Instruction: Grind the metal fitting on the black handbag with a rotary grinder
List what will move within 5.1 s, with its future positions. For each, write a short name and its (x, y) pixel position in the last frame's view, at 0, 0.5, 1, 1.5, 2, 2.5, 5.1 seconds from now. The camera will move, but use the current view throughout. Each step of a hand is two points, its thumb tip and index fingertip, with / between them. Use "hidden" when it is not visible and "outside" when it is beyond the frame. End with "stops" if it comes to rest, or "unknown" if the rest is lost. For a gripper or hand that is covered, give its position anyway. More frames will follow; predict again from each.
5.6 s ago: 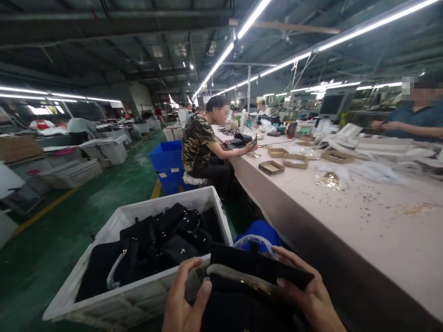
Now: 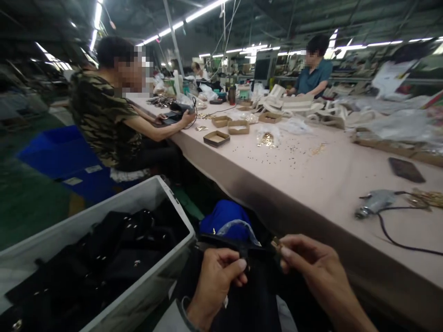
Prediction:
black handbag: (246, 293) (233, 299) (235, 303) (235, 308) (232, 311) (235, 311) hidden
gold metal fitting: (277, 245) (242, 258) (244, 246) (245, 253) (237, 260) (237, 257) hidden
left hand: (251, 259)/(248, 265) (243, 260)/(248, 261) (243, 259)/(244, 256) (241, 261)/(246, 257) (239, 263)/(248, 256) (239, 261)/(245, 260) unknown
right hand: (288, 249)/(285, 246) (244, 258)/(246, 262) (249, 249)/(245, 240) (245, 252)/(245, 245) (239, 253)/(237, 250) (238, 251)/(238, 252) unknown

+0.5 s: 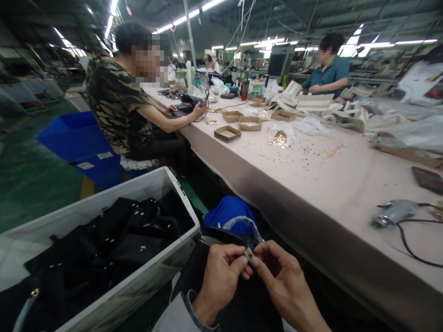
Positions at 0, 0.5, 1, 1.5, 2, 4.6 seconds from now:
black handbag: (239, 295) (242, 300) (241, 305) (239, 307) (241, 308) hidden
gold metal fitting: (250, 255) (253, 245) (254, 251) (245, 258) (244, 254) hidden
right hand: (253, 256)/(253, 260) (259, 248)/(253, 238) (255, 251)/(254, 244) (247, 251)/(245, 247) (246, 249)/(246, 249) unknown

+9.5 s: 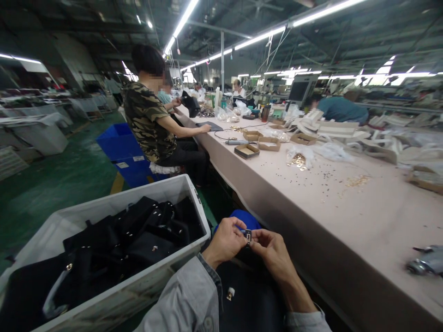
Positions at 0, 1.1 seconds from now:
right hand: (246, 243)/(247, 240) (252, 225)/(252, 237)

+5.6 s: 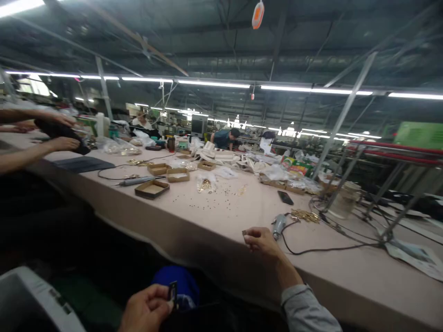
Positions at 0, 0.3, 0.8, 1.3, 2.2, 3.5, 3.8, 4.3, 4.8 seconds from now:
small gold metal plate: (245, 233) (217, 255) (178, 285) (170, 299) (165, 298) (177, 291) (175, 293) (173, 293) (178, 291)
right hand: (243, 236)/(244, 240) (217, 260)/(216, 254) (176, 288)/(177, 277) (171, 287)/(173, 285) (163, 294)/(163, 294) (183, 290)/(170, 288) (181, 290)/(170, 291) (178, 290)/(168, 292) (179, 286)/(171, 288)

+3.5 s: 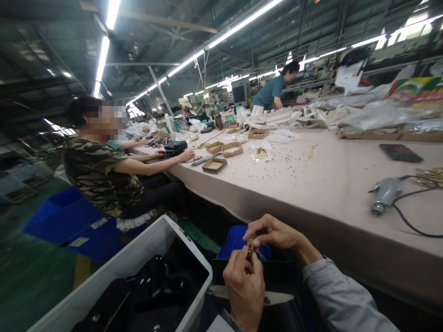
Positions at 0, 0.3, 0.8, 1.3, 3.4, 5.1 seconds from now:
black handbag: (270, 297) (270, 298) (270, 304) (271, 306) hidden hidden
gray corded rotary grinder: (386, 194) (386, 194) (386, 194) (386, 194) (379, 192) (348, 161)
right hand: (256, 246)/(245, 242) (255, 246)/(245, 244) (251, 245)/(243, 245) (252, 242)/(245, 242) (387, 185)/(392, 195) (358, 148)/(350, 151)

